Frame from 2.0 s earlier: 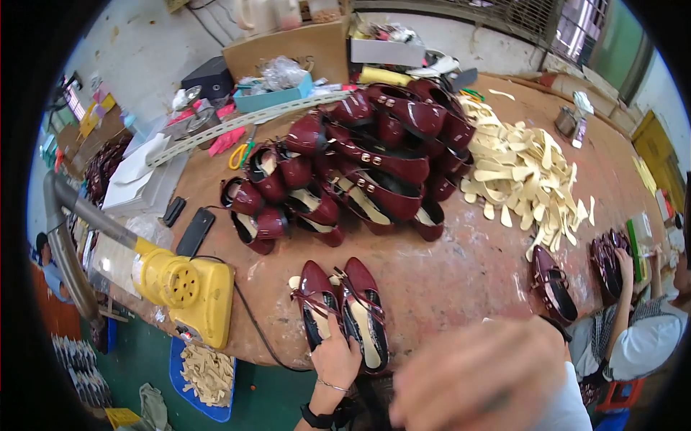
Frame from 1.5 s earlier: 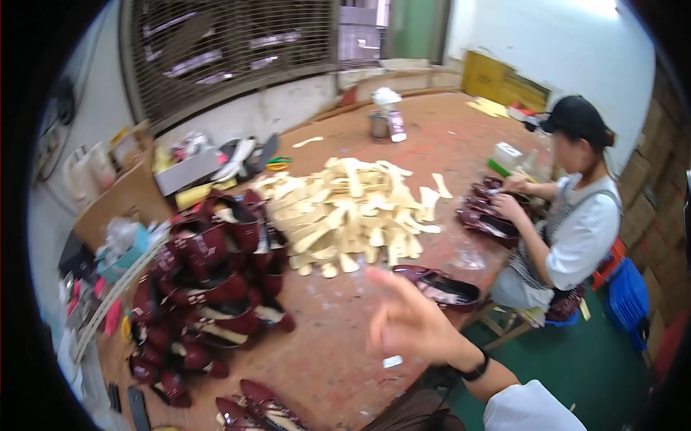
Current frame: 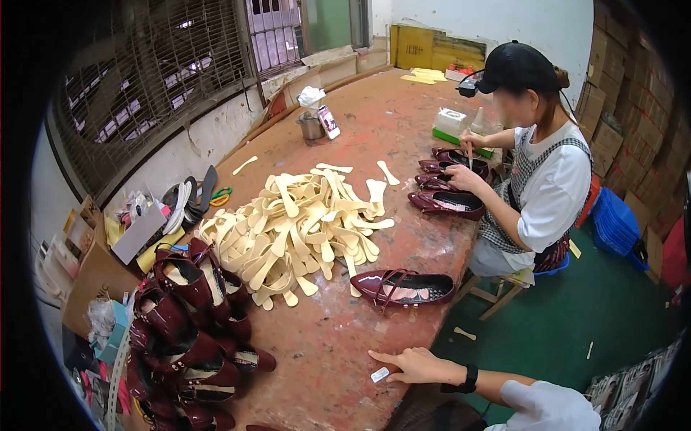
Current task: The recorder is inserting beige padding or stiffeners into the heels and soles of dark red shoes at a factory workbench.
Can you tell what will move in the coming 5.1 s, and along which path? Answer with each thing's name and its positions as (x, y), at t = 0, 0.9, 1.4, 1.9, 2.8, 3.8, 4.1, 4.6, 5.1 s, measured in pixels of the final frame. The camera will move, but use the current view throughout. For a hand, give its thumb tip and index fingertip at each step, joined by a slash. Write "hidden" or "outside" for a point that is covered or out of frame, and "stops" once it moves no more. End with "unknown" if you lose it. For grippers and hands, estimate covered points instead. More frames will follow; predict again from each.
pair of dark red shoes: outside outside (122, 415) (164, 418) outside stops
dark red strapped shoe: (402, 288) (402, 288) (399, 289) (320, 384) (315, 385) (308, 423) stops
beige insole pad: (352, 273) (352, 273) (352, 273) (352, 273) (350, 282) outside outside outside outside
right hand: (388, 381)/(369, 352) (393, 373)/(379, 353) (431, 305)/(432, 298) (350, 402)/(348, 399) (353, 292)/(359, 291) outside/(341, 427) outside/(330, 430) outside outside

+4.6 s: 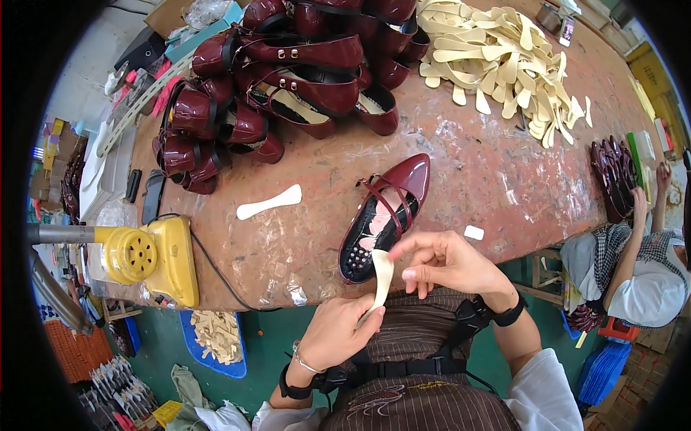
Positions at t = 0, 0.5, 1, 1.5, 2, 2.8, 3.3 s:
dark red strapped shoe: (383, 218) (383, 218) (383, 218) (383, 218) (382, 218) (385, 215) (367, 225)
beige insole pad: (381, 280) (380, 289) (367, 249) (364, 238) (365, 237) (368, 238) (358, 241)
left hand: (382, 312)/(373, 319) (365, 313)/(360, 307) (336, 286)/(344, 269) (338, 285)/(344, 271) (370, 290)/(354, 275) (364, 285)/(356, 272) (312, 302)/(311, 283)
right hand: (402, 270)/(385, 252) (386, 265)/(389, 268) (375, 216)/(378, 212) (380, 208)/(381, 204) (380, 208)/(384, 206) (385, 217)/(387, 213) (568, 218)/(568, 197)

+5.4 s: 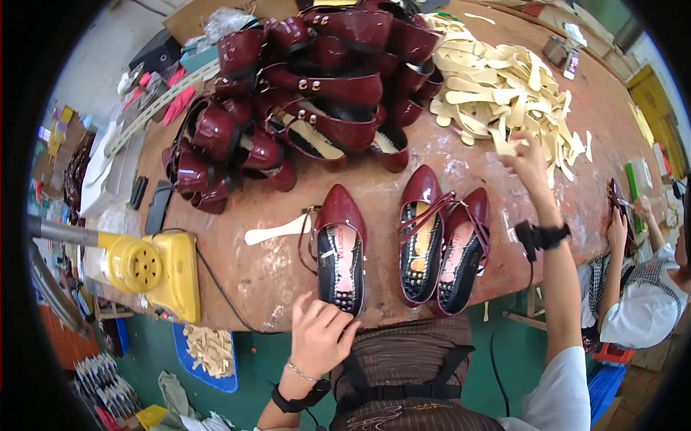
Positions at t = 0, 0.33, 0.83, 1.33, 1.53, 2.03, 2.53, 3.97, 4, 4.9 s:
dark red strapped shoe: (340, 250) (336, 260) (328, 261) (328, 261) (328, 261) (331, 260) (333, 259) (337, 247) (339, 249) (333, 263)
dark red strapped shoe: (421, 235) (421, 235) (421, 235) (421, 235) (421, 235) (421, 235) (421, 235) (421, 235) (421, 235) (412, 246)
beige insole pad: (502, 140) (456, 225) (354, 306) (344, 282) (340, 281) (337, 278) (338, 278) (336, 271) (337, 271) (333, 285)
beige insole pad: hidden hidden hidden hidden hidden hidden hidden (480, 129) (479, 129) (521, 210)
left hand: (355, 323)/(349, 322) (356, 336)/(335, 307) (343, 327)/(350, 320) (319, 325)/(319, 322) (324, 326)/(327, 323) (325, 320)/(328, 319) (328, 318)/(330, 319) (357, 322)/(350, 305) (360, 322)/(353, 306) (421, 322)/(416, 287)
right hand: (502, 156)/(507, 140) (472, 269)/(454, 233) (358, 291)/(350, 293) (354, 261)/(348, 246) (345, 253)/(346, 242) (340, 253)/(342, 247) (346, 257)/(343, 248) (474, 141)/(473, 134) (474, 140)/(473, 134) (523, 220)/(521, 217)

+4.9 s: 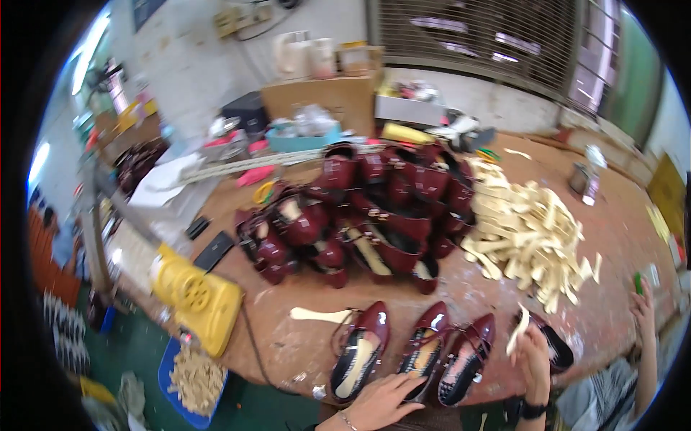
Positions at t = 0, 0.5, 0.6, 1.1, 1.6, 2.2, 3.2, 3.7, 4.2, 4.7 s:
dark red strapped shoe: (425, 350) (423, 350) (423, 350) (423, 350) (423, 350) (423, 350) (419, 350) (417, 350) (419, 350) (392, 339)
beige insole pad: (518, 329) (449, 378) (450, 385) (454, 369) (428, 377) (421, 400) (411, 369) (409, 369) (413, 368) (390, 353)
left hand: (420, 407)/(422, 379) (441, 408)/(442, 404) (434, 411)/(434, 408) outside/(243, 419) (402, 410)/(408, 389) (406, 415)/(406, 404) (403, 411)/(399, 397) (399, 409)/(397, 397) (402, 407)/(399, 400) (391, 402)/(393, 384)
right hand: (519, 336)/(518, 334) (448, 395)/(439, 388) (452, 396)/(447, 386) (448, 388)/(446, 378) (424, 403)/(421, 387) (437, 386)/(437, 383) (425, 350)/(424, 344) (430, 351)/(431, 345) (432, 342)/(433, 339) (484, 269)/(489, 265)

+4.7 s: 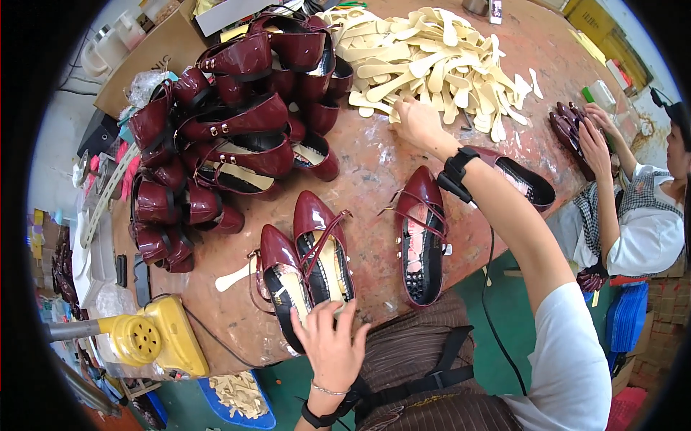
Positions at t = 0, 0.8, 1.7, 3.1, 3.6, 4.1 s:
dark red strapped shoe: (421, 236) (383, 261) (375, 261) stops
beige insole pad: (378, 107) (393, 121) (399, 297) (382, 292) (381, 289) (375, 283)
left hand: (364, 325)/(352, 306) (406, 337)/(402, 324) (393, 330)/(387, 331) (403, 343)/(388, 325) stops
right hand: (395, 119)/(400, 113) (409, 140)/(414, 130) (397, 284)/(394, 279) (380, 270)/(375, 260) (378, 269)/(374, 255) (380, 283)/(380, 274)

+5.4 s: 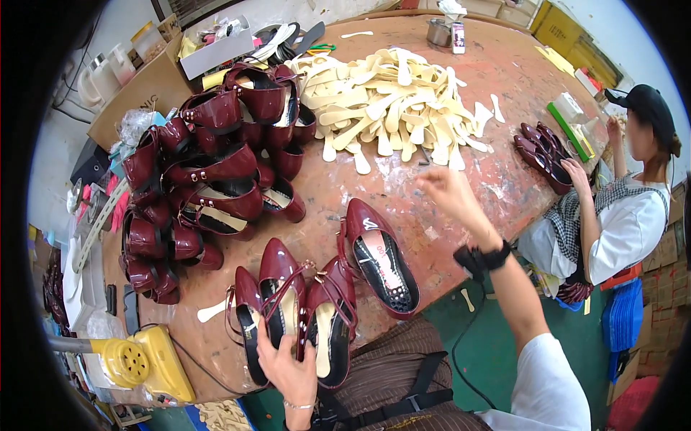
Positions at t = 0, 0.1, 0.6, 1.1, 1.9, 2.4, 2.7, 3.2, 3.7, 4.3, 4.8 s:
dark red strapped shoe: (249, 321) (241, 328) (195, 343) (213, 358) stops
dark red strapped shoe: (282, 296) (268, 306) (195, 321) (204, 326) stops
dark red strapped shoe: (330, 321) (321, 328) (244, 327) stops
dark red strapped shoe: (380, 258) (380, 258) (380, 258) (376, 262) (337, 307) stops
beige insole pad: (288, 310) (276, 321) (208, 332) (215, 335) stops
beige insole pad: (324, 339) (314, 349) (247, 346) (250, 341) stops
beige insole pad: hidden (413, 146) (403, 190) (418, 243) (420, 260) (338, 324) stops
left hand: (307, 346)/(295, 343) (295, 358)/(284, 355) (232, 352)/(221, 350) (398, 334)/(393, 321) (312, 359)/(307, 351) (291, 357)/(293, 349) (319, 362)/(308, 349) (354, 371)/(333, 353) (350, 370)/(333, 353) stops
right hand: (418, 184)/(417, 181) (418, 167)/(415, 155) (418, 195)/(407, 194) (433, 245)/(431, 245) (422, 257)/(423, 248) (340, 311)/(339, 308) (344, 307)/(337, 299) (345, 303)/(335, 297) (345, 300)/(339, 297) (344, 301)/(337, 297) (344, 303)/(344, 298)

